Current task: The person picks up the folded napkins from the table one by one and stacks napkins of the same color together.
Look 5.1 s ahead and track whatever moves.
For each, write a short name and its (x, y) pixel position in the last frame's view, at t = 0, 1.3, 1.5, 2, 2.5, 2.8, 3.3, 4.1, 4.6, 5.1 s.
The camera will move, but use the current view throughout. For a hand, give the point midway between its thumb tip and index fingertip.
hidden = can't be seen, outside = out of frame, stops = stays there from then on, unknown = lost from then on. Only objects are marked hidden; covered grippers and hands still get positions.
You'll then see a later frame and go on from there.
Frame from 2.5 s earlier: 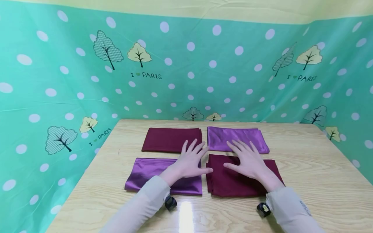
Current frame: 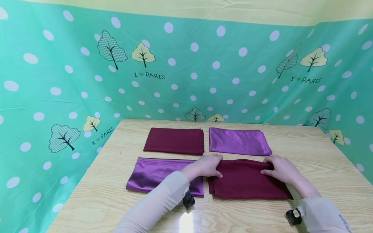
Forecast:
folded burgundy napkin: (248, 179) (245, 167) (243, 162) (241, 150) (232, 143) (224, 142) (210, 140) (195, 139) (188, 138) (181, 137)
left hand: (220, 172) (214, 155) (212, 151) (209, 140) (200, 131) (193, 129) (180, 128) (165, 127) (158, 126) (151, 124)
right hand: (262, 169) (272, 155) (270, 151) (270, 141) (260, 136) (252, 135) (237, 133) (222, 128) (213, 125) (205, 123)

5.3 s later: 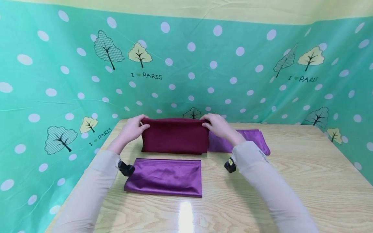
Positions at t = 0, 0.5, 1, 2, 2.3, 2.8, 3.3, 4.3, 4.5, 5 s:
left hand: (146, 123) (144, 123) (145, 126) (150, 132) (151, 130) (150, 127) (150, 128) (148, 138) (148, 142) (149, 154)
right hand: (199, 122) (195, 123) (195, 125) (198, 130) (199, 130) (200, 130) (200, 130) (199, 136) (199, 140) (198, 148)

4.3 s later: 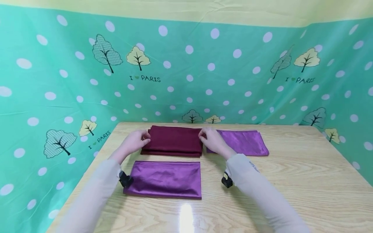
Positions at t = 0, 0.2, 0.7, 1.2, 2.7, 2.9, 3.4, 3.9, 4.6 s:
folded purple satin napkin: (164, 179) (164, 179) (164, 179) (164, 179) (165, 179) (165, 179) (165, 179) (167, 177) (182, 169)
left hand: (147, 140) (147, 144) (148, 156) (147, 168) (140, 170) (140, 169) (138, 171) (139, 168) (152, 160)
right hand: (198, 138) (198, 141) (197, 150) (194, 165) (191, 168) (191, 167) (191, 169) (193, 165) (209, 156)

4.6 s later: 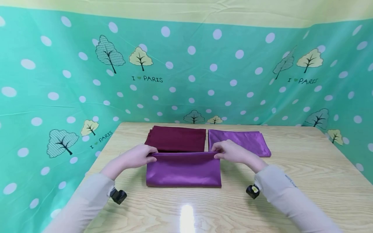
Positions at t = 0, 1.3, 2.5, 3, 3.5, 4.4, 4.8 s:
folded purple satin napkin: (184, 170) (213, 156) (236, 140) (240, 139) stops
left hand: (154, 160) (181, 152) (208, 131) (212, 127) (214, 127) (212, 125) (211, 125)
right hand: (211, 157) (241, 145) (264, 127) (269, 126) (270, 128) (266, 126) (264, 127)

